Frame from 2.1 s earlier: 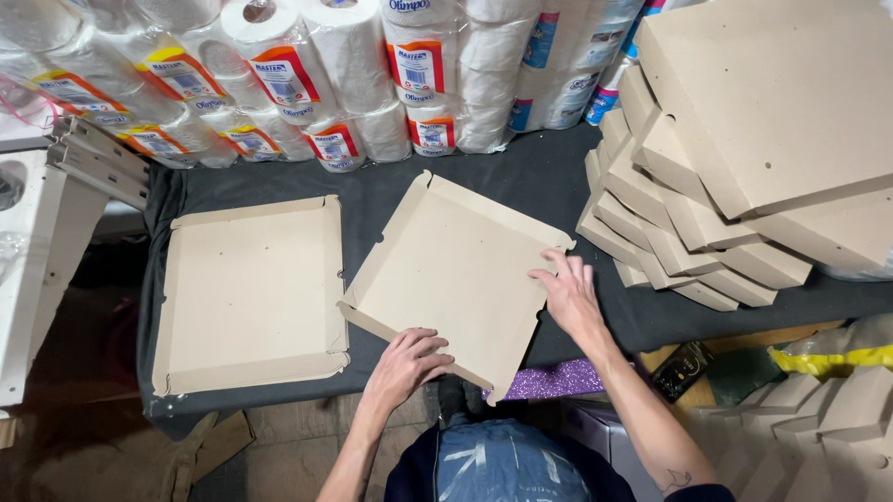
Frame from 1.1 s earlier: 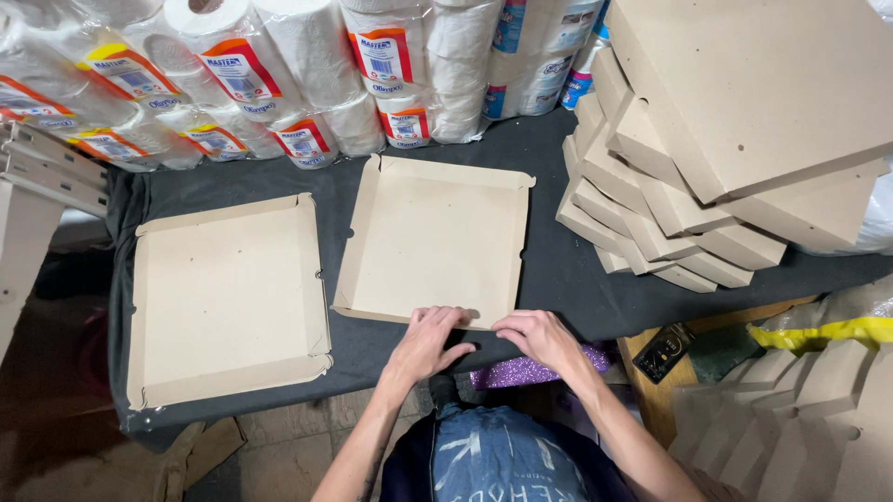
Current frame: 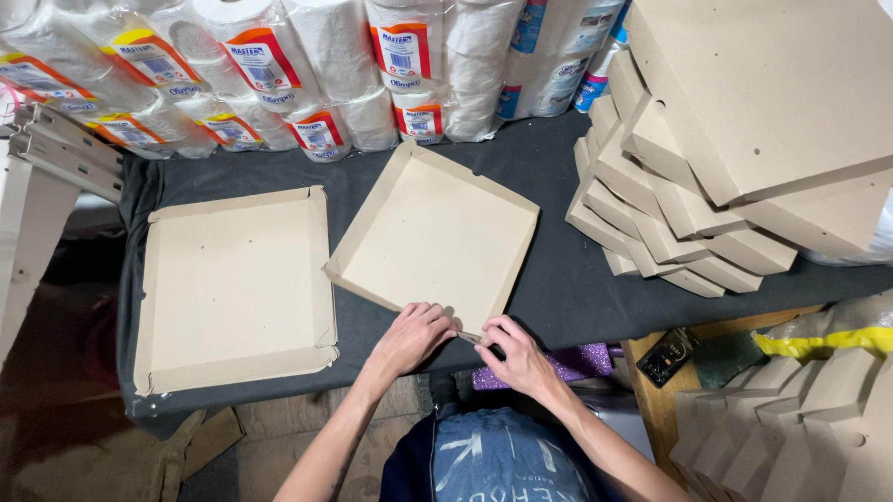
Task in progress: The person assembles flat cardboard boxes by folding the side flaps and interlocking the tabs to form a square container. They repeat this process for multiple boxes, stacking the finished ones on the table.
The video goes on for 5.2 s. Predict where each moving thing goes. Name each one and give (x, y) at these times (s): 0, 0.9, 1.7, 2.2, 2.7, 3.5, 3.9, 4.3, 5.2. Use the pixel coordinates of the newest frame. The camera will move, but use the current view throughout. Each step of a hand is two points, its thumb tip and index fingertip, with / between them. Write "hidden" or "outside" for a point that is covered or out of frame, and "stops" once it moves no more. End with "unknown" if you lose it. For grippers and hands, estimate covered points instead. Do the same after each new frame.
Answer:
brown cardboard pizza box: (434, 237) (446, 261) (438, 238) (436, 237) (434, 235) (455, 236) (448, 247) stops
left hand: (456, 334)/(445, 332) (384, 371)/(402, 332) (442, 333)/(437, 334) (454, 332)/(450, 332) (458, 329)/(455, 328) (405, 313)/(402, 306) (443, 341)/(434, 340) (453, 338)/(443, 339) (463, 341)/(454, 342)
right hand: (478, 348)/(486, 347) (554, 304)/(538, 295) (461, 348)/(469, 350) (477, 343)/(482, 343) (467, 336)/(470, 340) (487, 324)/(471, 318) (465, 354)/(470, 350) (469, 352)/(477, 353) (471, 349)/(480, 347)

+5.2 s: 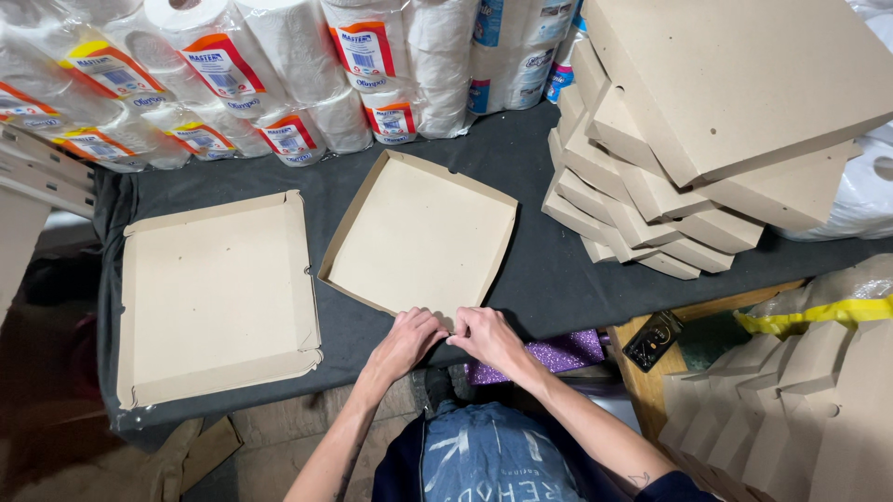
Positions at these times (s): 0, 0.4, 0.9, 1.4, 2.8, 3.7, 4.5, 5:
brown cardboard pizza box: (420, 240) (420, 247) (413, 261) (686, 131) (742, 58) (710, 75) (700, 67) outside
stack of folded cardboard boxes: (705, 137) (705, 137) (705, 137) (705, 137) (705, 137) (709, 121) (681, 121) (757, 105)
left hand: (446, 336)/(437, 336) (452, 339)/(449, 337) (312, 356)/(280, 313) (486, 173)/(487, 143) (542, 93)/(551, 117) (591, 87)/(579, 119) (543, 92)/(539, 126) (590, 97)/(581, 132)
right hand: (453, 343)/(462, 340) (494, 306)/(501, 295) (499, 297)/(492, 273) (793, 249)/(813, 228) (858, 203)/(831, 209) (853, 178)/(809, 172) (797, 220)/(785, 216) outside/(887, 271)

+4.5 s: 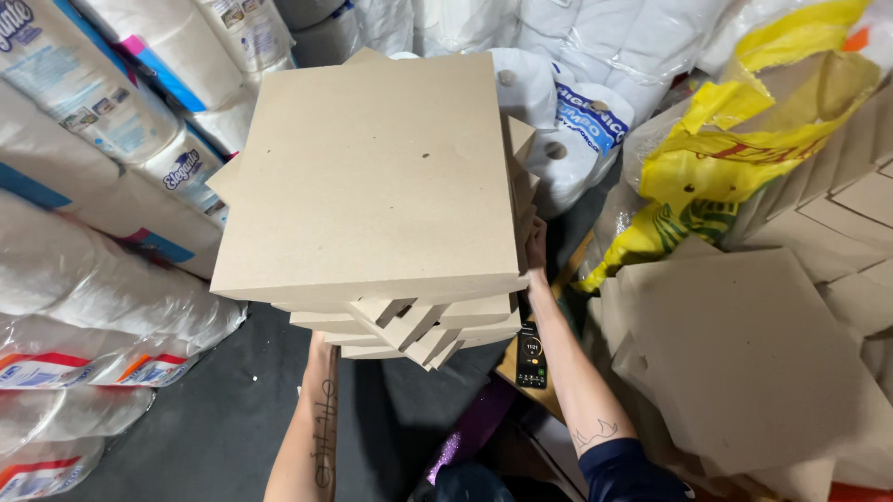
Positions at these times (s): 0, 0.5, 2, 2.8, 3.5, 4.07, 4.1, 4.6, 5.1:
brown cardboard pizza box: (374, 174) (402, 108) outside outside outside outside outside outside outside
stack of folded cardboard boxes: (384, 230) (405, 217) outside outside outside outside outside outside outside
left hand: (251, 285)/(286, 293) (287, 272)/(321, 280) (738, 226)/(683, 244) (745, 221)/(684, 226) (701, 173)/(673, 190) (733, 172)/(708, 197) (736, 170)/(712, 195) (707, 183)/(692, 210) (629, 233)/(627, 237)
right hand: (534, 223)/(527, 221) (605, 249)/(599, 237) outside outside outside outside outside outside outside

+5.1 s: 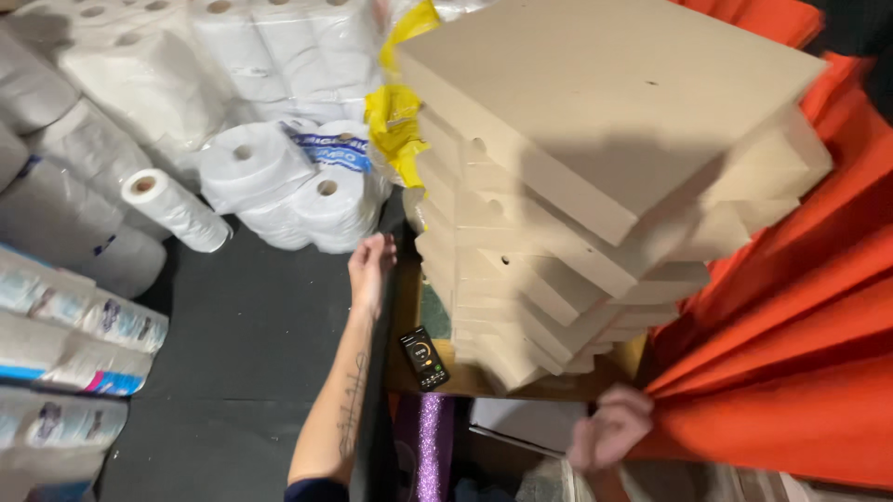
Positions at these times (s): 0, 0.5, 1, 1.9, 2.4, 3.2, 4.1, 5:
left hand: (379, 236)/(384, 239) outside outside outside outside outside outside outside
right hand: (585, 418)/(610, 414) outside outside outside outside outside outside outside

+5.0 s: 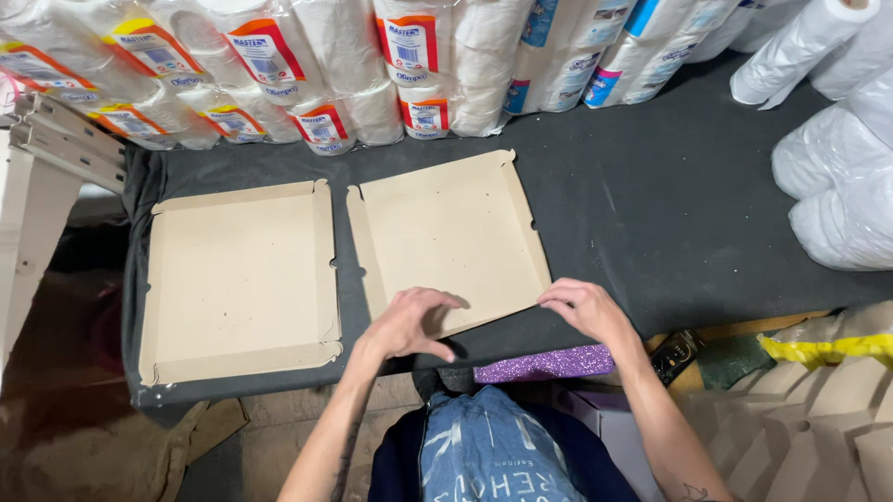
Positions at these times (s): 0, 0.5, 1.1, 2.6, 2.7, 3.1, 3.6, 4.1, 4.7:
brown cardboard pizza box: (449, 244) (475, 239) (442, 238) (437, 249) (437, 246) (439, 240) (436, 232) (446, 229) (449, 232)
left hand: (459, 361)/(464, 308) (448, 331)/(441, 322) (473, 314)/(462, 319) (397, 365)/(426, 314) (386, 353)/(415, 316) (390, 322)/(393, 311) (441, 315)/(427, 312) (482, 312)/(471, 317) (489, 313)/(490, 320)
right hand: (543, 304)/(538, 303) (459, 374)/(461, 359) (513, 344)/(508, 338) (553, 287)/(537, 276) (521, 306)/(503, 298) (402, 353)/(407, 342) (465, 344)/(465, 344) (512, 322)/(512, 321) (516, 324)/(518, 321)

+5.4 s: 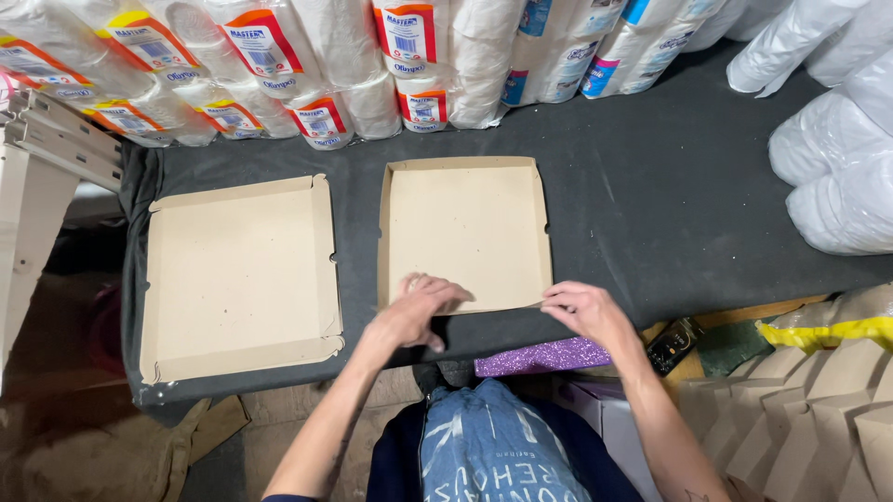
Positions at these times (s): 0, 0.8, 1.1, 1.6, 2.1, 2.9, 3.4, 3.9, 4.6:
brown cardboard pizza box: (465, 234) (449, 227) (443, 229) (463, 230) (472, 235) (608, 215) (656, 187) (665, 186) (665, 186)
left hand: (440, 353)/(464, 302) (461, 314)/(449, 315) (476, 313)/(471, 318) (399, 337)/(418, 297) (425, 318)/(423, 314) (545, 265)/(541, 244) (625, 255)/(606, 222) (438, 282)/(438, 270) (335, 362)/(302, 345)
right hand: (550, 309)/(546, 308) (488, 332)/(490, 332) (496, 321)/(497, 320) (547, 299)/(545, 296) (538, 308)/(535, 305) (661, 275)/(669, 269) (717, 235)/(741, 250) (508, 279)/(529, 286) (318, 291)/(328, 271)

